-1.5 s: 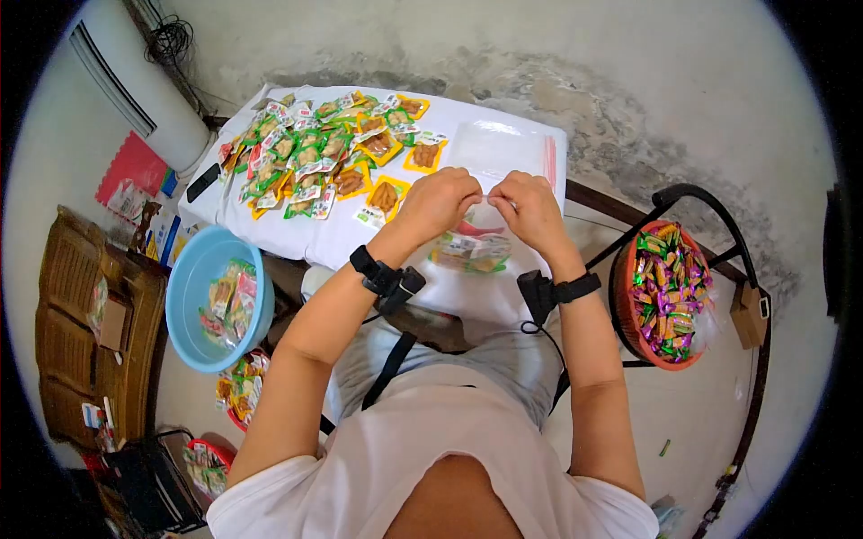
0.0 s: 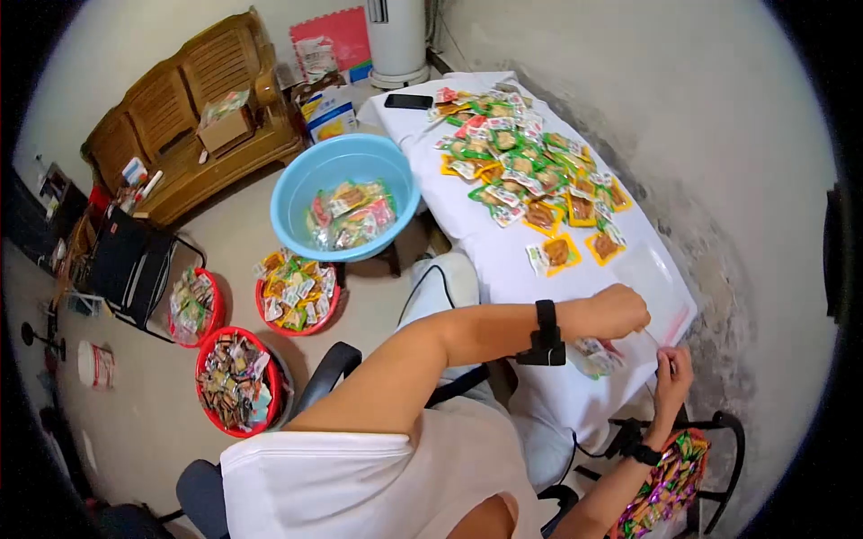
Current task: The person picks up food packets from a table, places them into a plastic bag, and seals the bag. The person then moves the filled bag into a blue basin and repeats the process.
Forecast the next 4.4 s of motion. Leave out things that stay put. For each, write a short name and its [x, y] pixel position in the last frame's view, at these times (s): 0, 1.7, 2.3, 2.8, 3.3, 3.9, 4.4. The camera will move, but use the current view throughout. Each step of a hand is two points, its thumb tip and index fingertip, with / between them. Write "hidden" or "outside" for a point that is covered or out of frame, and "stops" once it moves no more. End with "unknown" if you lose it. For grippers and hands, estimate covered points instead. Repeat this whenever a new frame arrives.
clear zip bag filled with snack packets: [603, 353] [317, 204] [330, 186] [335, 182] [338, 180] [346, 182] [346, 182]
left hand: [628, 328]/[628, 324] [305, 195]/[304, 199] [352, 191]/[348, 173] [325, 197]/[326, 181] [326, 193]/[319, 179] [543, 301]/[560, 288] [556, 318]/[566, 310]
right hand: [661, 352]/[663, 354] [521, 278]/[521, 274] [520, 284]/[521, 282] [518, 287]/[519, 284] [547, 302]/[549, 300] [646, 328]/[661, 317] [653, 324]/[654, 324]

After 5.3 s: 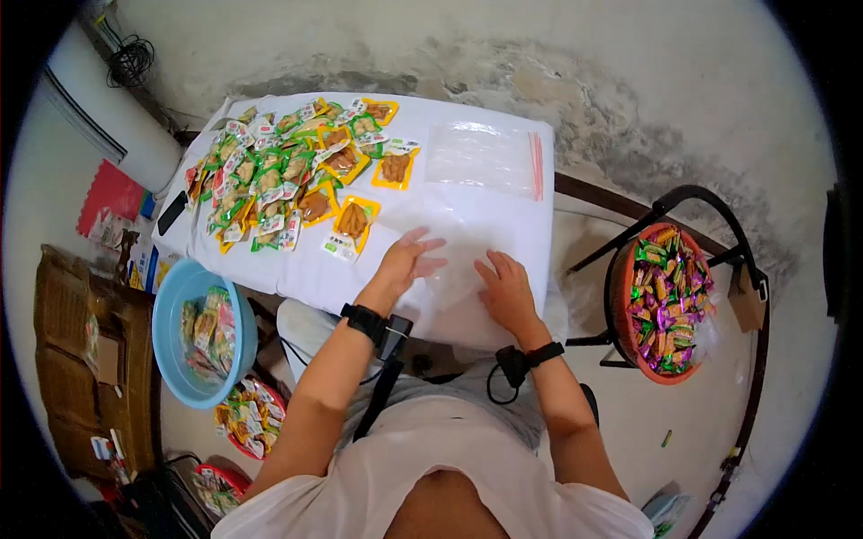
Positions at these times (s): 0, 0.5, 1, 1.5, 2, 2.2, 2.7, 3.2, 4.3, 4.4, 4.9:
clear plastic zip bag: [461, 256] [480, 232] [469, 259] [449, 251] [454, 238] [448, 249] [439, 273] [455, 208] [449, 235] stops
yellow snack packet: [351, 226] [351, 226] [351, 226] [351, 226] [351, 226] [351, 226] [351, 226] [351, 226] [352, 224] [355, 223] [380, 301]
left hand: [423, 240]/[426, 225] [392, 246]/[418, 245] [429, 277]/[435, 279] [412, 288]/[414, 282] [464, 276]/[470, 248] [463, 274]/[462, 241] [444, 346]/[455, 323] [441, 276]/[446, 259] [346, 241]/[322, 234] [348, 239]/[327, 234] [361, 310]/[359, 297]
right hand: [485, 288]/[479, 262] [464, 284]/[466, 283] [442, 294]/[447, 289] [456, 277]/[459, 275] [450, 284]/[448, 279] [452, 286]/[450, 281] [447, 289]/[451, 288] [452, 264]/[452, 259] [456, 272]/[457, 270] [457, 275]/[458, 272] [453, 266]/[456, 264]

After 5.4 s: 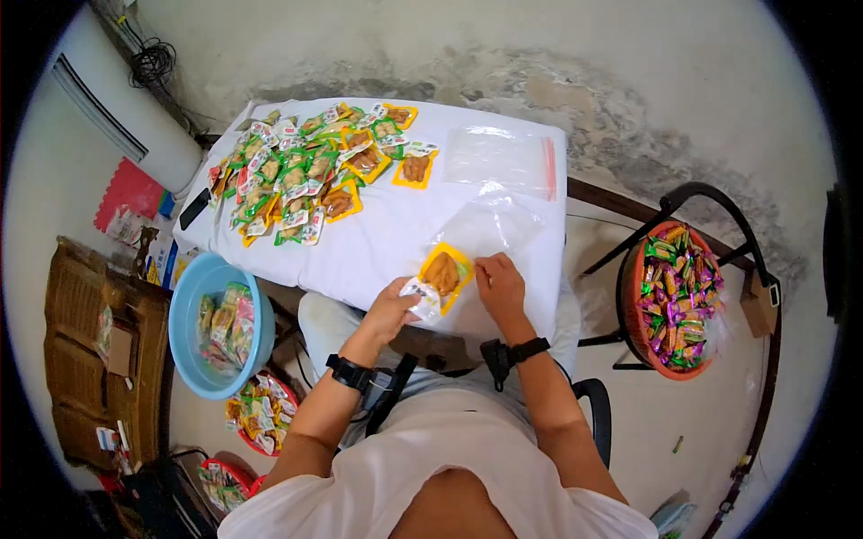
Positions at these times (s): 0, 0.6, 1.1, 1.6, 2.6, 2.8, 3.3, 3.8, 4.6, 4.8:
clear plastic zip bag: [483, 232] [477, 239] [478, 233] [475, 222] [466, 229] [464, 227] [463, 234] [467, 236] stops
yellow snack packet: [440, 280] [466, 270] [491, 228] [503, 211] [496, 227] stops
green snack packet: [321, 164] [321, 164] [321, 164] [321, 164] [321, 164] [306, 173] [347, 253] [425, 289] [462, 235] [463, 224]
left hand: [421, 293]/[423, 279] [445, 286]/[450, 272] [469, 245]/[474, 233] [488, 244]/[493, 228] [322, 199]/[313, 177] [311, 184]/[308, 172] [323, 264]/[330, 252] [400, 298]/[408, 287] [451, 253]/[453, 237] [452, 234]/[455, 221]
right hand: [477, 264]/[478, 260] [467, 275]/[469, 271] [461, 281]/[459, 276] [473, 278]/[471, 272] [470, 281]/[470, 277] [470, 280]/[469, 275] [465, 273]/[463, 264] [465, 275]/[464, 268] [468, 281]/[465, 272] [467, 282]/[465, 276]

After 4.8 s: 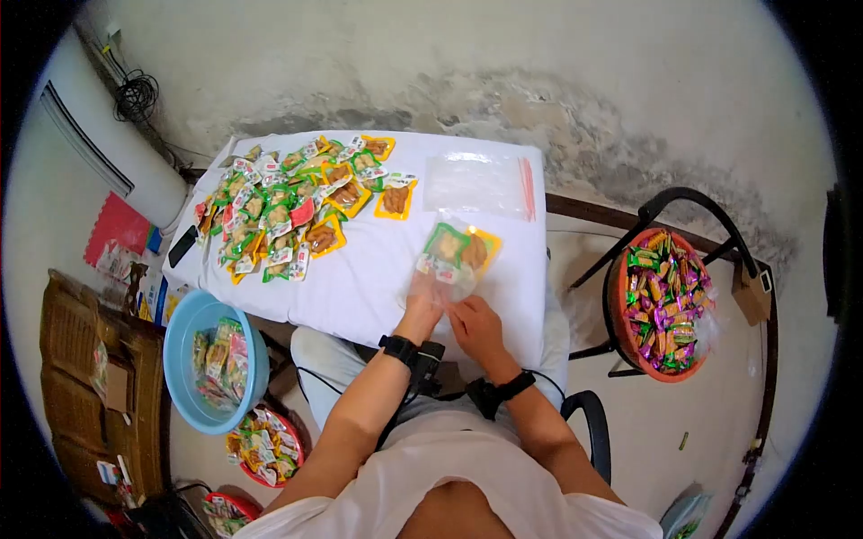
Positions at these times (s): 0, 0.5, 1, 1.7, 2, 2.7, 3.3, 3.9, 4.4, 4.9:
red snack packet: [303, 212] [303, 212] [303, 212] [330, 281] [325, 274] [382, 343] [437, 285] [439, 253] [439, 246] [439, 246]
left hand: [434, 263]/[437, 249] [444, 294]/[448, 285] [310, 226]/[317, 219] [346, 312]/[332, 297] [342, 296]/[334, 276] [360, 361]/[364, 342] [424, 306]/[424, 285] [438, 276]/[442, 274] [423, 308]/[435, 307] [314, 244]/[305, 231]

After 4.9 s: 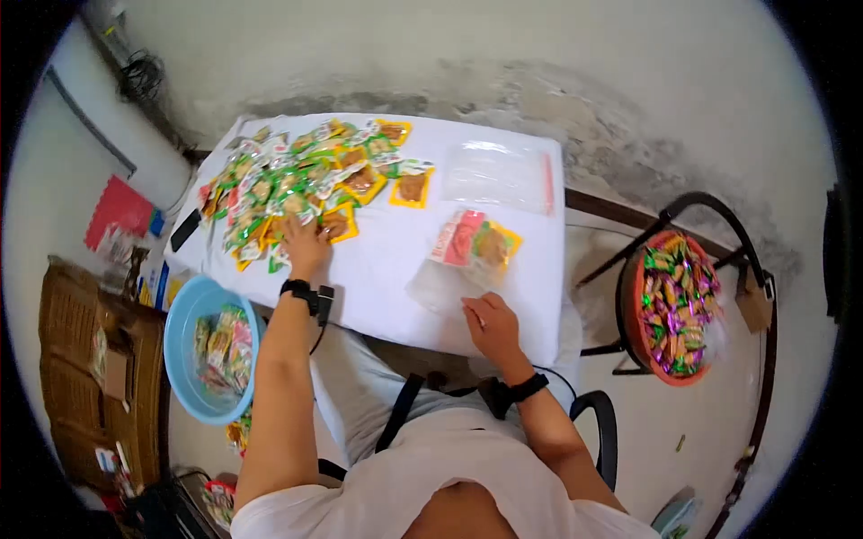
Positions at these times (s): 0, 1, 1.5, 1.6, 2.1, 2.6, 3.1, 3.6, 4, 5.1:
green snack packet: [294, 209] [395, 342] [415, 331] [430, 327] [456, 288] [489, 259] [496, 247] stops
green snack packet: [302, 236] [302, 236] [302, 236] [302, 236] [302, 236] [302, 236] [302, 236] [302, 236] [302, 236] [371, 258]
green snack packet: hidden [284, 257] [284, 257] [284, 257] [284, 257] [284, 257] [284, 257] [284, 257] [280, 258] [313, 262]
left hand: [325, 231]/[316, 217] [373, 341]/[374, 334] [390, 334]/[392, 324] [408, 328]/[409, 317] [431, 291]/[433, 276] [466, 278]/[468, 263] [484, 271]/[491, 268] [467, 298]/[470, 287] [310, 272]/[292, 257] [368, 288]/[355, 260]

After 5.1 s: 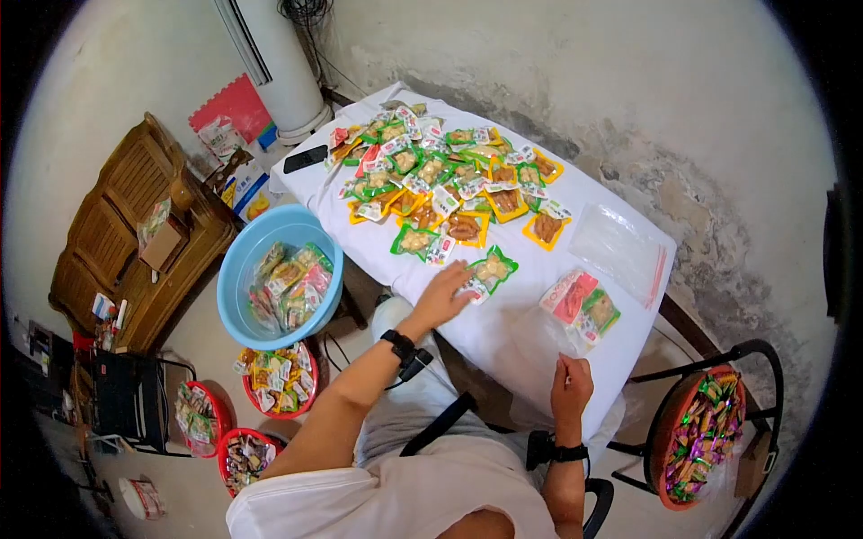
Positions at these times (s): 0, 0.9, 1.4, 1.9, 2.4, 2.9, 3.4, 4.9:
left hand: [472, 299]/[473, 269] [432, 229]/[417, 204] [432, 227]/[424, 210] [428, 249]/[424, 233] [433, 249]/[428, 235] [406, 225]/[404, 209] [371, 195]/[370, 192] [453, 173]/[455, 152]

